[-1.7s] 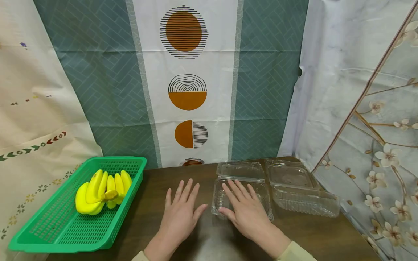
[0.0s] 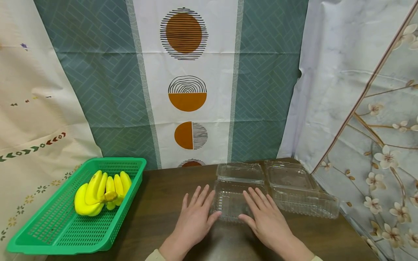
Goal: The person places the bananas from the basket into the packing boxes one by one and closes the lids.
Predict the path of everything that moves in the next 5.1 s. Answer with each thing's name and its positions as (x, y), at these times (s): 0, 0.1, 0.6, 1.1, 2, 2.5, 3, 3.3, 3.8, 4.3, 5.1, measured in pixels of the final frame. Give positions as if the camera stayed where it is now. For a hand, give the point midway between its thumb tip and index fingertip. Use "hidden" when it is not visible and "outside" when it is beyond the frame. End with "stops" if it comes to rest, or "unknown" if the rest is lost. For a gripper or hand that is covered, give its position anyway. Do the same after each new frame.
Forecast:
clear plastic clamshell box: (241, 191) (241, 191) (241, 191) (241, 191) (241, 191) (240, 191) (238, 191) (235, 191) (231, 190) (226, 191) (218, 192)
left hand: (215, 203) (216, 203) (220, 205) (222, 207) (222, 209) (222, 210) (221, 212) unknown
right hand: (240, 204) (241, 205) (244, 207) (248, 210) (249, 212) (250, 211) (248, 211) (247, 211) (244, 210) (239, 209) (231, 207)

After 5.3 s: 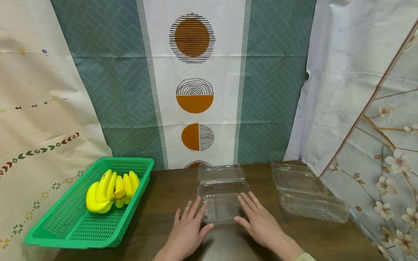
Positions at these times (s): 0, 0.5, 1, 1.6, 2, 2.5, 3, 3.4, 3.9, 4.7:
clear plastic clamshell box: (222, 192) (218, 193) (215, 193) (211, 193) stops

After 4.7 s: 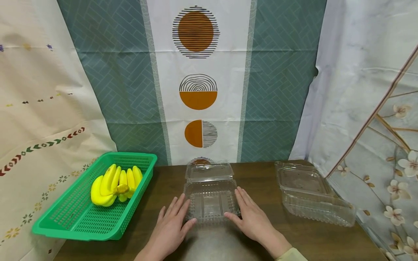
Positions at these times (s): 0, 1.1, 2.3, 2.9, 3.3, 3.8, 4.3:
left hand: (191, 212) (183, 204) (142, 187) (131, 184) (126, 182) (116, 179) (108, 178)

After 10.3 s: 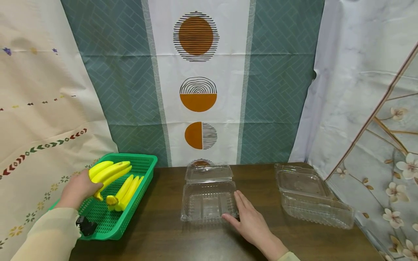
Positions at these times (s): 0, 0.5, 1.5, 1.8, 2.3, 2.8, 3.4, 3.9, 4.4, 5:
yellow banana bunch: (106, 174) (110, 170) (126, 163) (134, 162) (143, 161) (153, 162) (166, 166) (176, 167) (185, 170) (194, 174)
left hand: (91, 182) (94, 175) (109, 165) (117, 164) (128, 162) (138, 164) (152, 166) (161, 167) (171, 170) (181, 174)

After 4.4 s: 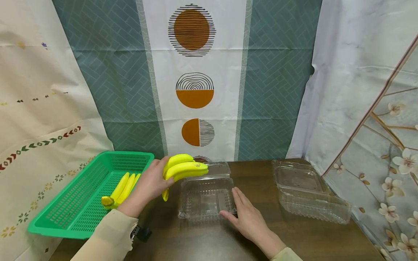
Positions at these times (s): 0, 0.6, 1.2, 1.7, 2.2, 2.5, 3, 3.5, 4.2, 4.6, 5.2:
yellow banana bunch: (182, 168) (192, 172) (200, 178) (207, 181) (207, 182) (207, 183) (208, 188) stops
left hand: (168, 168) (178, 171) (188, 177) (195, 179) (195, 181) (195, 182) (197, 186) stops

